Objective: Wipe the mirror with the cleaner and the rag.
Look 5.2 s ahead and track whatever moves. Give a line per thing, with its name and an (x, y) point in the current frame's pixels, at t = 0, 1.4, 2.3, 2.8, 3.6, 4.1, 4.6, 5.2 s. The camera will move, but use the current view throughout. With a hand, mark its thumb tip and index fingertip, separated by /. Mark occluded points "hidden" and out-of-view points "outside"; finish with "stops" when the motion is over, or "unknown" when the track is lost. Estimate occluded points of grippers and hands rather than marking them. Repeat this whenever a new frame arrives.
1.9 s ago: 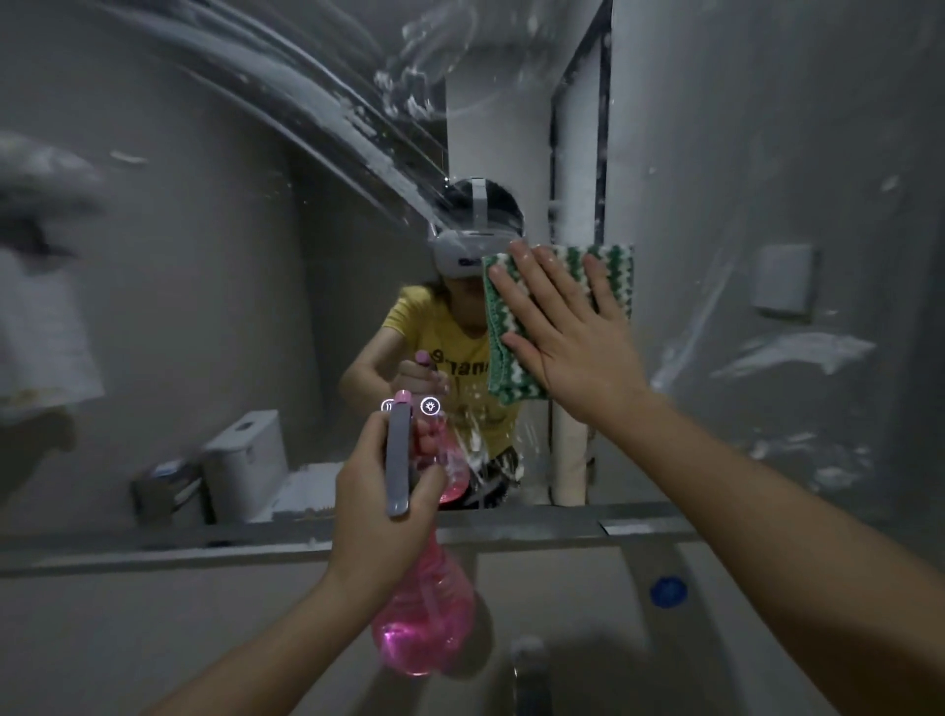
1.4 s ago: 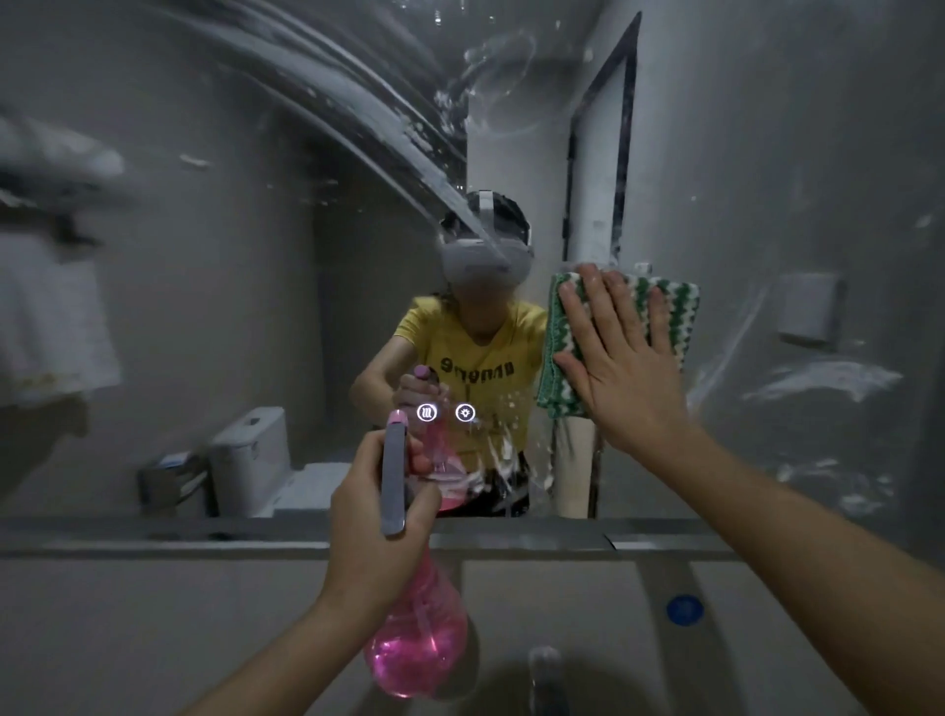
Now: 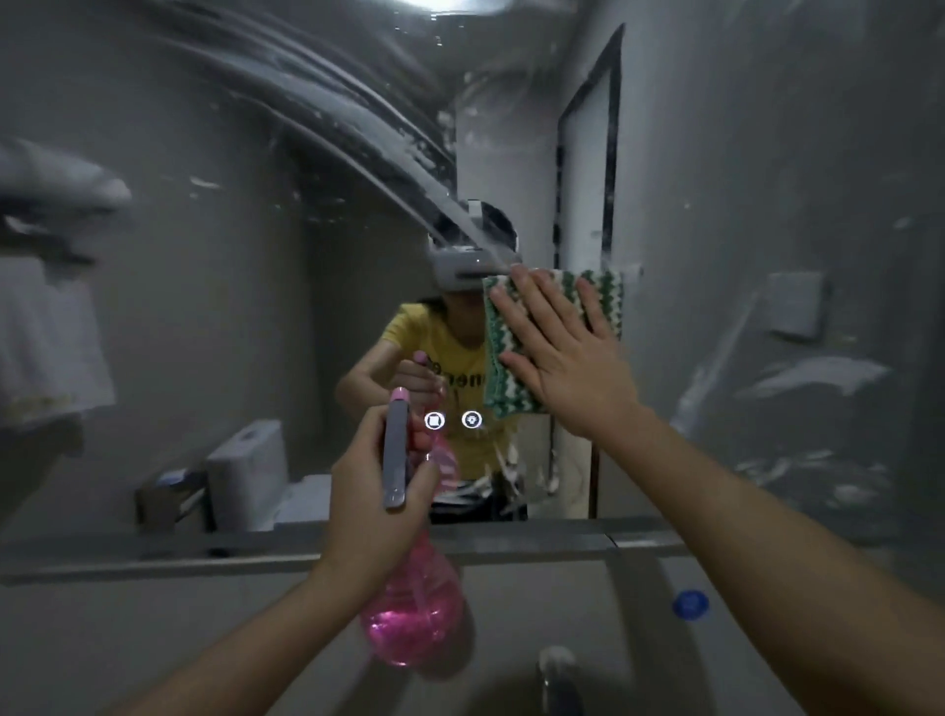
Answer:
pink spray bottle: (409, 549) (143, 598) (456, 549) (466, 571) (371, 709) (295, 679) outside (381, 665)
green and white zigzag rag: (554, 341) (334, 361) (624, 347) (633, 365) (519, 525) (419, 516) (333, 505) (576, 490)
left hand: (445, 452)/(435, 428) (203, 484)/(186, 475) (487, 456)/(483, 431) (496, 480)/(490, 459) (410, 606)/(403, 585) (323, 582)/(319, 553) (184, 612)/(165, 591) (404, 571)/(404, 546)
right hand: (505, 343)/(503, 282) (275, 365)/(274, 302) (575, 344)/(583, 285) (582, 361)/(598, 302) (476, 527)/(487, 480) (373, 528)/(367, 478) (288, 521)/(273, 469) (531, 500)/(523, 450)

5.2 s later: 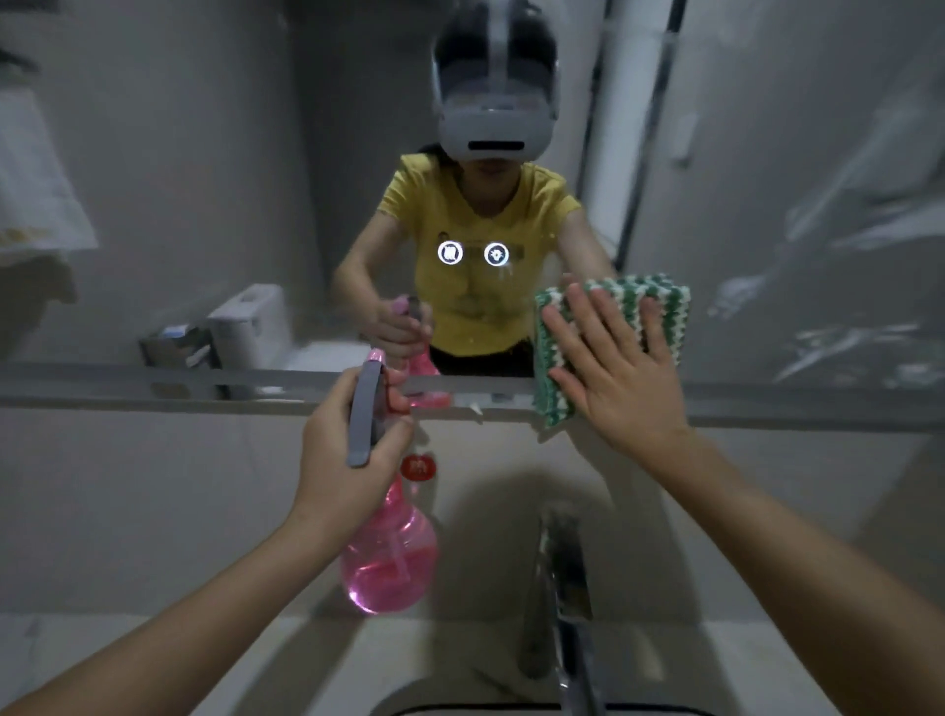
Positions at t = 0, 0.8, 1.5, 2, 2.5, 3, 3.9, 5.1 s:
pink spray bottle: (385, 502) (281, 519) (265, 502) (423, 502) (355, 488) (51, 528) (402, 489) (191, 515)
green and white zigzag rag: (610, 347) (442, 393) (442, 346) (659, 350) (551, 342) (244, 330) (587, 343) (403, 331)
left hand: (411, 416)/(411, 389) (305, 437)/(305, 410) (299, 408)/(297, 380) (451, 409)/(455, 380) (384, 397)/(382, 372) (93, 423)/(82, 386) (426, 396)/(424, 365) (233, 413)/(222, 376)
right hand: (554, 356)/(554, 298) (389, 419)/(374, 371) (397, 360)/(378, 305) (607, 352)/(628, 290) (494, 346)/(508, 282) (188, 346)/(164, 286) (537, 354)/(529, 298) (364, 346)/(338, 291)

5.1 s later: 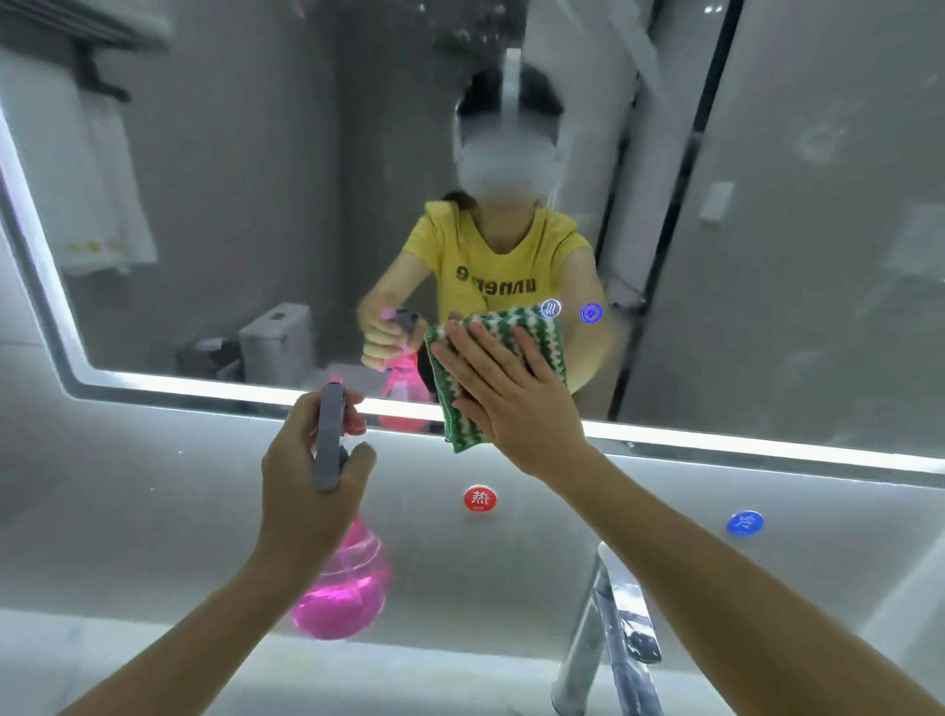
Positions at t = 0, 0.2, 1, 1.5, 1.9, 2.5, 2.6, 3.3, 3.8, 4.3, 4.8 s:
pink spray bottle: (338, 531) (411, 512) (504, 506) (315, 514) (311, 518) (547, 545) (548, 553) (391, 538) (417, 531) (630, 459) (725, 441)
green and white zigzag rag: (498, 375) (578, 355) (694, 361) (439, 340) (449, 340) (733, 389) (734, 390) (620, 333) (630, 396) (801, 363) (872, 304)
left hand: (369, 441)/(369, 409) (435, 429)/(438, 399) (522, 432)/(523, 400) (342, 421)/(333, 375) (338, 420)/(333, 376) (567, 449)/(580, 415) (566, 459)/(582, 422) (416, 441)/(418, 407) (444, 445)/(448, 411) (657, 378)/(653, 363) (746, 355)/(759, 334)
right hand: (459, 385)/(444, 336) (533, 363)/(527, 309) (639, 353)/(673, 296) (394, 346)/(385, 288) (415, 347)/(397, 290) (680, 383)/(707, 329) (680, 382)/(709, 328) (563, 323)/(595, 267) (578, 393)/(597, 342) (735, 356)/(762, 299) (807, 296)/(845, 231)

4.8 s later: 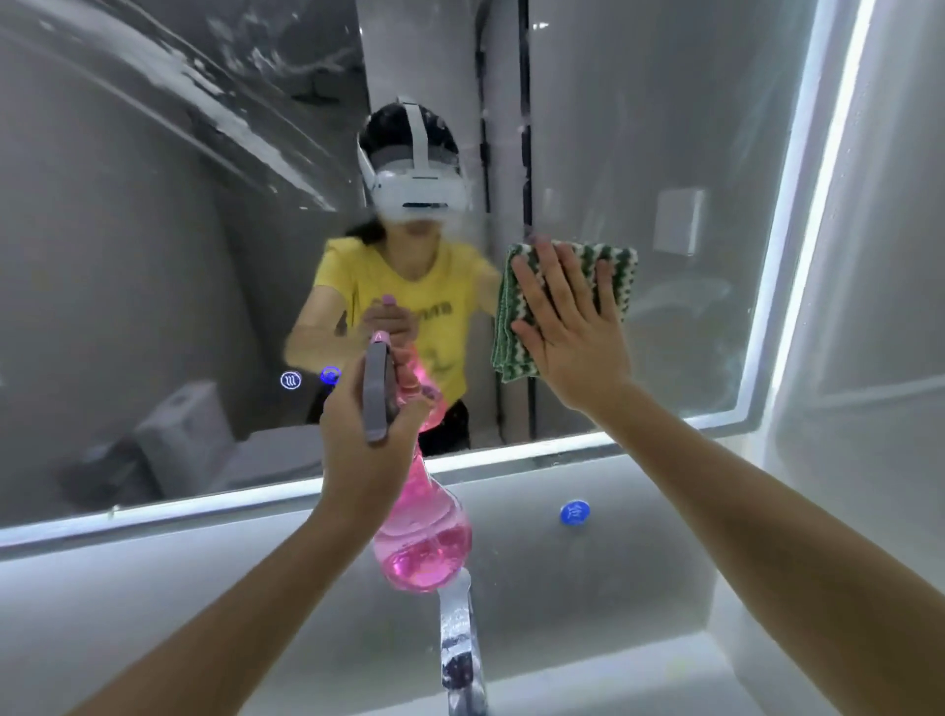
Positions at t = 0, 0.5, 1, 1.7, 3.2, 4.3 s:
pink spray bottle: (409, 481) (338, 592) (503, 566) (489, 576) (436, 612) (354, 649)
green and white zigzag rag: (564, 310) (556, 323) (578, 385) (573, 434) (467, 457) (474, 458)
left hand: (427, 393)/(417, 378) (354, 502)/(349, 482) (497, 494)/(488, 462) (484, 504)/(478, 466) (427, 536)/(409, 504) (358, 557)/(344, 524)
right hand: (517, 314)/(524, 253) (522, 320)/(545, 268) (530, 400)/(532, 349) (527, 449)/(524, 405) (427, 479)/(410, 442) (442, 485)/(417, 456)

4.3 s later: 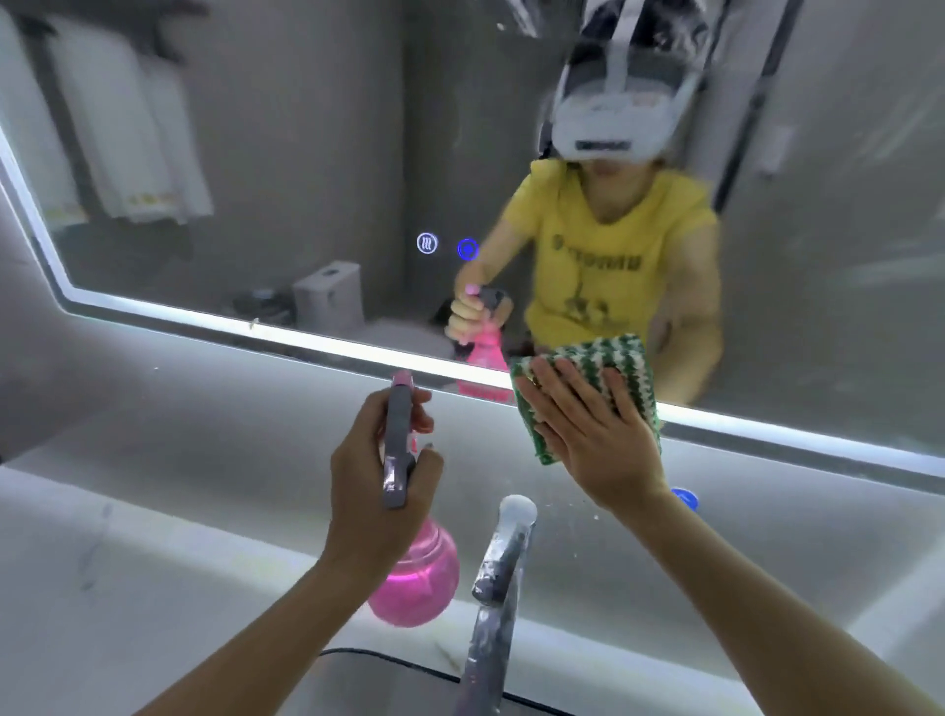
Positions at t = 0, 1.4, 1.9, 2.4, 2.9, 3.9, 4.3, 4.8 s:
pink spray bottle: (409, 521) outside (89, 458) (423, 510) (695, 537) (555, 590) (658, 577) (797, 580)
green and white zigzag rag: (586, 396) (237, 332) (376, 340) (649, 394) outside (705, 388) (768, 406) (944, 455)
left hand: (439, 438)/(435, 402) outside/(4, 377) (126, 388)/(140, 357) (456, 438)/(461, 400) (710, 462)/(734, 416) (599, 491)/(602, 455) (696, 487)/(693, 448) (807, 489)/(815, 438)
right hand: (540, 412)/(525, 370) (216, 357)/(182, 317) (347, 366)/(326, 319) (596, 417)/(589, 367) (882, 442)/outside (656, 384)/(696, 325) (713, 403)/(732, 348) (912, 438)/outside

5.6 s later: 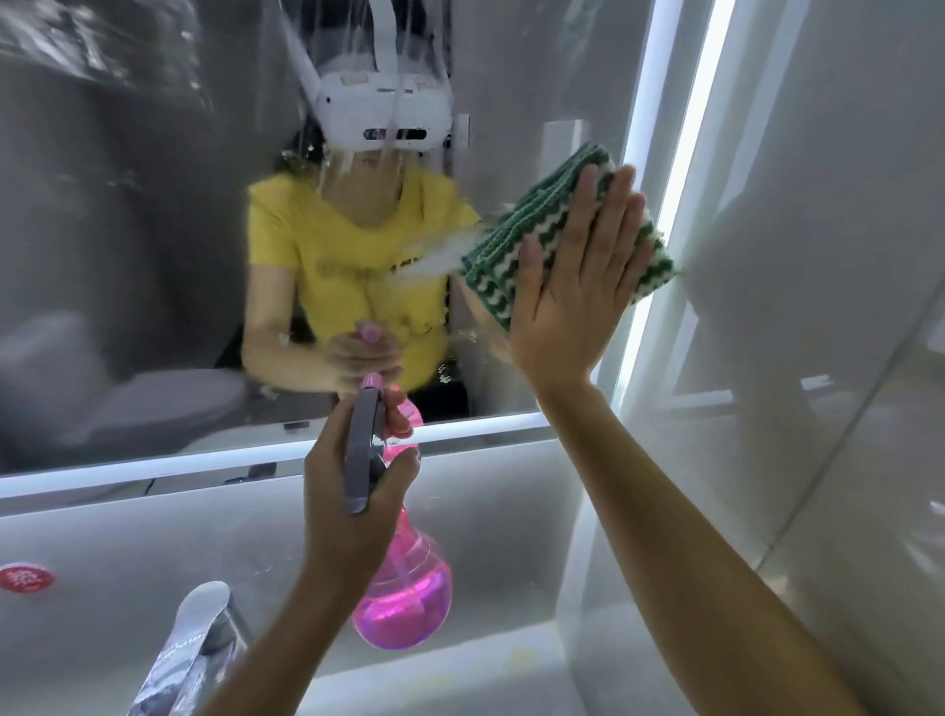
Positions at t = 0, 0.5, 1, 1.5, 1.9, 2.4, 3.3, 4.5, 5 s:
pink spray bottle: (391, 533) (404, 555) (356, 540) (308, 576) (292, 565) (289, 572) (287, 491) outside (354, 509)
green and white zigzag rag: (567, 245) (530, 409) (481, 155) (457, 398) (437, 222) (435, 266) (515, 158) (267, 321) (571, 321)
left hand: (418, 451)/(410, 404) (427, 477)/(414, 436) (371, 459)/(374, 418) (319, 487)/(310, 450) (313, 470)/(305, 426) (312, 470)/(299, 432) (341, 382)/(318, 356) outside (377, 409)/(368, 384)
right hand: (546, 229)/(599, 179) (503, 403)/(546, 356) (428, 146)/(469, 65) (413, 404)/(428, 347) (380, 214)/(401, 126) (374, 274)/(389, 188) (466, 142)/(508, 54) (214, 332)/(180, 258) (540, 316)/(587, 253)

